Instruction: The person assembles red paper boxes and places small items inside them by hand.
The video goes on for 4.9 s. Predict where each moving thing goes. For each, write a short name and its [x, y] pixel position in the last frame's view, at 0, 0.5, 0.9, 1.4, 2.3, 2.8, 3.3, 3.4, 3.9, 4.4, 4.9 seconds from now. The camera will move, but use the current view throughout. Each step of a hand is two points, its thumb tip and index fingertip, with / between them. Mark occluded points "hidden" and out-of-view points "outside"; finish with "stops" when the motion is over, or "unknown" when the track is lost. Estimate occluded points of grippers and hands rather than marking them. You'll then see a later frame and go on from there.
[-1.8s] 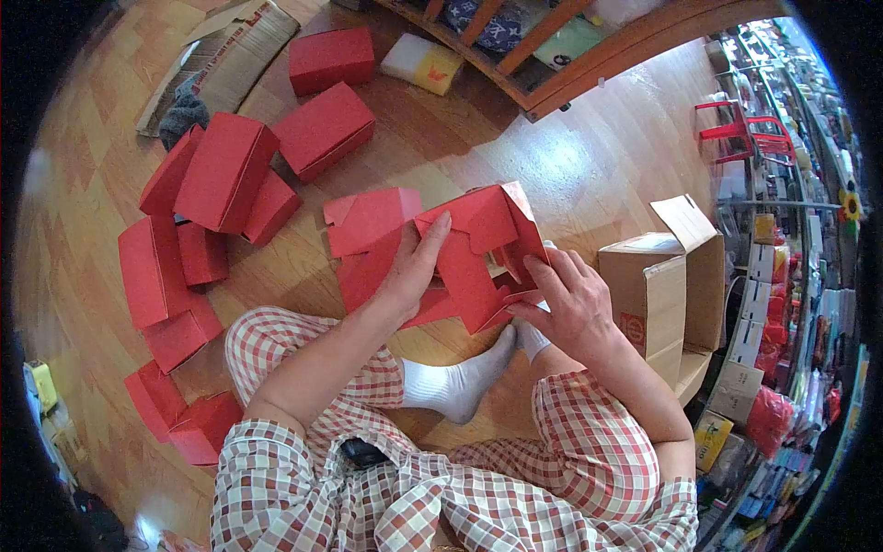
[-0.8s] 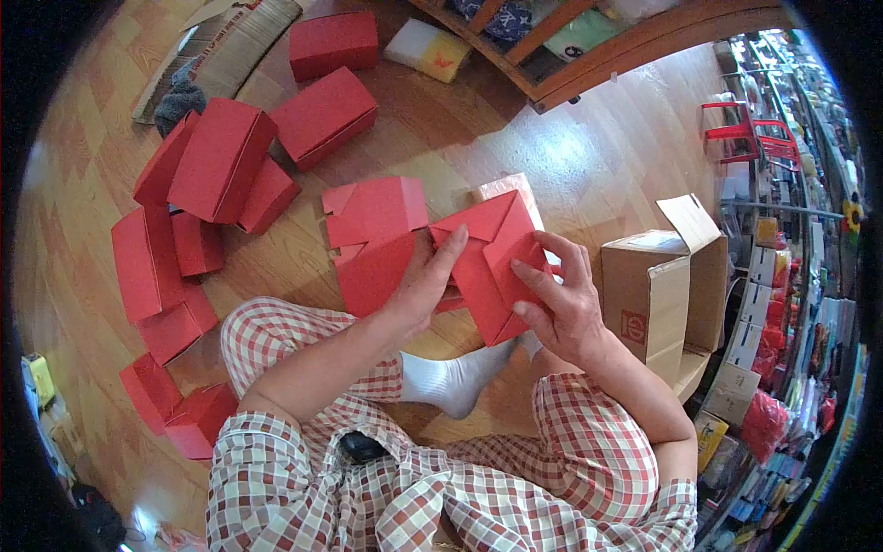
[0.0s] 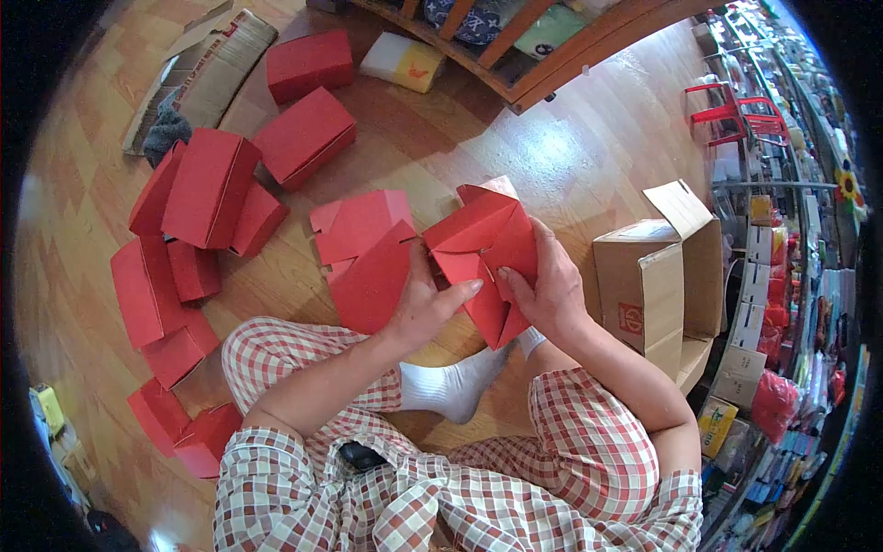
red paper box: [486, 262] [478, 260] [470, 245] [447, 235] [466, 256] [466, 256] [471, 240] [479, 242] [500, 271] [506, 277] [501, 280]
orange and white plastic-wrapped packet: [498, 188] [498, 188] [498, 188] [498, 188] [498, 188] [498, 188] [545, 221] [589, 210] [486, 262] [495, 287] [489, 295]
left hand: [477, 283]/[447, 235] [471, 269]/[444, 223] [463, 278]/[435, 214] [474, 308]/[488, 295] [409, 216]/[404, 190] [432, 256]/[414, 213] [421, 237]/[412, 230] [425, 236]/[417, 232] [450, 249]/[446, 249] [461, 260]/[459, 252] [461, 275]/[453, 256]
right hand: [506, 271]/[532, 216] [506, 282]/[537, 218] [510, 294]/[544, 218] [538, 253]/[538, 228] [540, 289]/[541, 245] [525, 228]/[544, 203] [547, 239]/[563, 232] [584, 229]/[599, 226] [525, 272]/[530, 248] [522, 295]/[522, 273] [508, 296]/[497, 264]

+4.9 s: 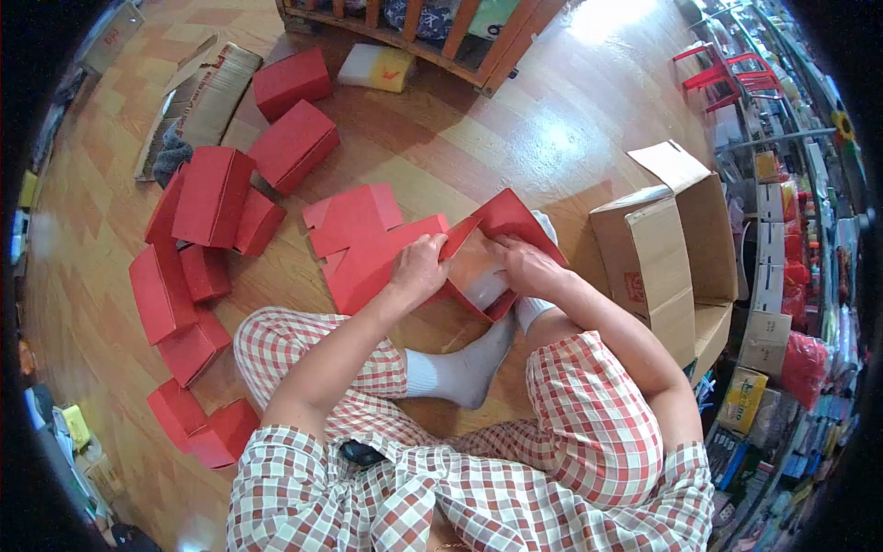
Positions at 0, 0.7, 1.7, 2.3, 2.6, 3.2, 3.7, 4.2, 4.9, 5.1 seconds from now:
red paper box: [494, 258] [485, 255] [490, 240] [483, 247] [478, 242] [477, 232] [487, 256] [485, 256] [479, 266] [478, 269]
orange and white plastic-wrapped packet: [477, 270] [475, 269] [486, 249] hidden hidden hidden hidden hidden hidden hidden
left hand: [451, 255]/[441, 238] [443, 228]/[435, 219] [451, 249]/[444, 193] [450, 244]/[457, 225] [446, 241]/[458, 223] [444, 235]/[443, 198] [463, 252]/[455, 211] [464, 245]/[471, 217] [457, 251]/[459, 244] [455, 258]/[456, 249]
right hand: [500, 271]/[484, 240] [552, 224]/[559, 201] [528, 263]/[532, 234] [530, 253]/[526, 227] [500, 277]/[497, 220] [502, 257]/[496, 202] [512, 267]/[503, 228] [511, 269]/[502, 234] [509, 273]/[492, 247] [507, 276]/[490, 252]

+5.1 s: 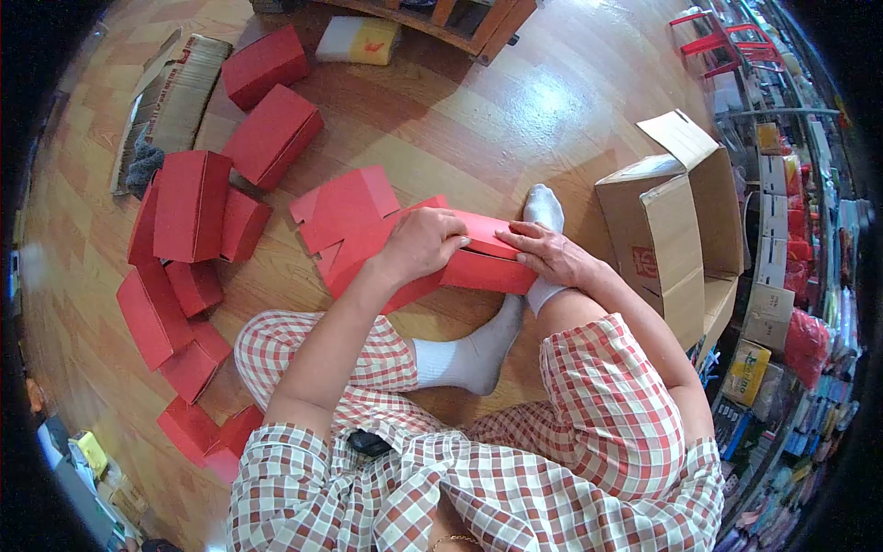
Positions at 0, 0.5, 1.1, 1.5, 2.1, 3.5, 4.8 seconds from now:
red paper box: [486, 253] [487, 256] [490, 254] [483, 235] [251, 98] [235, 109] [235, 109]
red folding paper box: [360, 237] [360, 237] [360, 237] [360, 237] [360, 237] [360, 237] [458, 265]
left hand: [462, 243]/[462, 233] [463, 258]/[480, 238] [471, 259]/[485, 235] [468, 248]/[476, 234] [295, 165]/[271, 131] [215, 425]/[199, 438] [407, 259]/[419, 243]

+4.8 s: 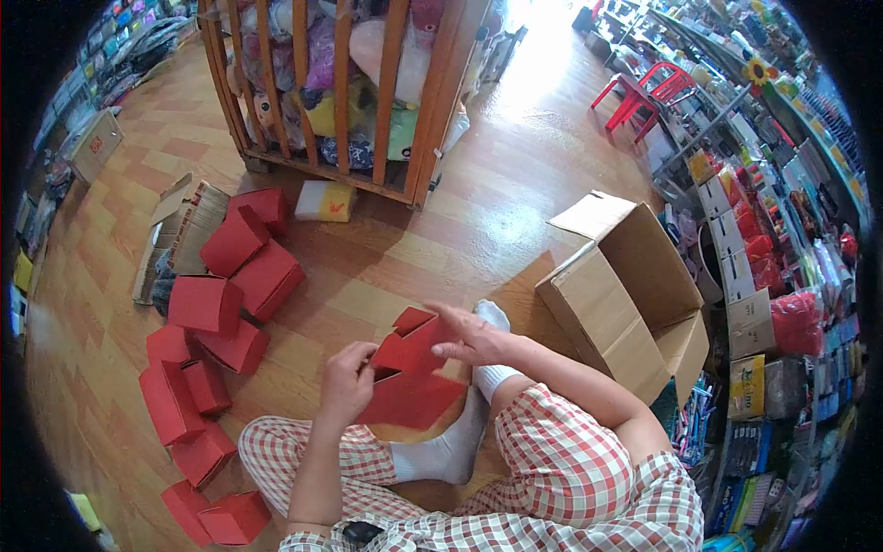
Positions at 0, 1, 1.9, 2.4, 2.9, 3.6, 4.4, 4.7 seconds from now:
red folding paper box: [414, 366] [400, 332] [424, 331] [419, 342] [438, 370] [450, 388] [415, 360] [418, 358]
left hand: [370, 363]/[378, 350] [326, 344]/[350, 316] [359, 350]/[363, 325] [359, 352]/[354, 316] [370, 353]/[387, 335] [451, 404]/[405, 336] [414, 361]/[369, 334] [416, 364]/[366, 334]
right hand: [434, 350]/[430, 304] [458, 329]/[448, 294] [466, 330]/[468, 274] [488, 348]/[469, 280] [487, 408]/[461, 292] [468, 349]/[439, 322] [458, 415]/[428, 312] [456, 384]/[430, 322]

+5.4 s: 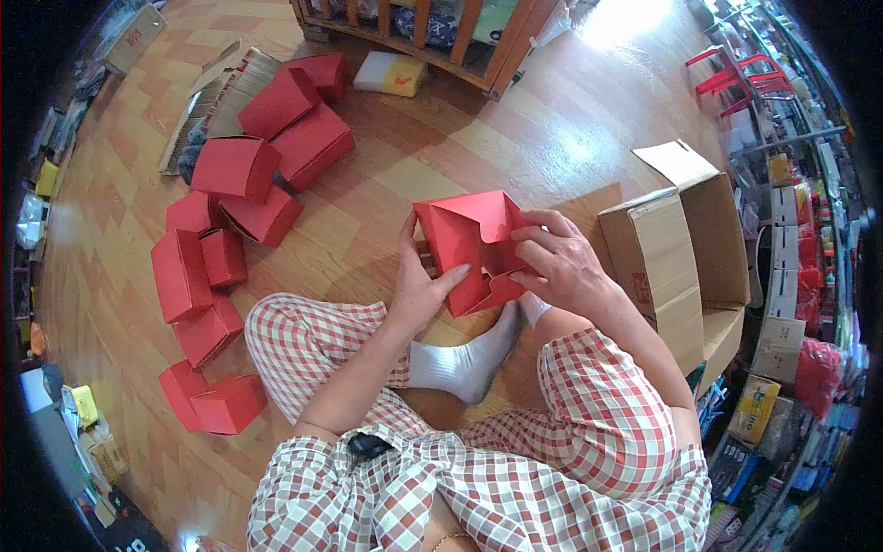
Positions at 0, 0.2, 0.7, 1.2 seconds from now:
red folding paper box: [472, 251] [476, 253] [483, 248] [493, 239]
left hand: [466, 267]/[414, 215] [476, 275]/[421, 221] [481, 273]/[418, 224] [500, 274]/[428, 221]
right hand: [519, 276]/[521, 255] [513, 264]/[506, 241] [505, 284]/[517, 217] [522, 266]/[534, 218]

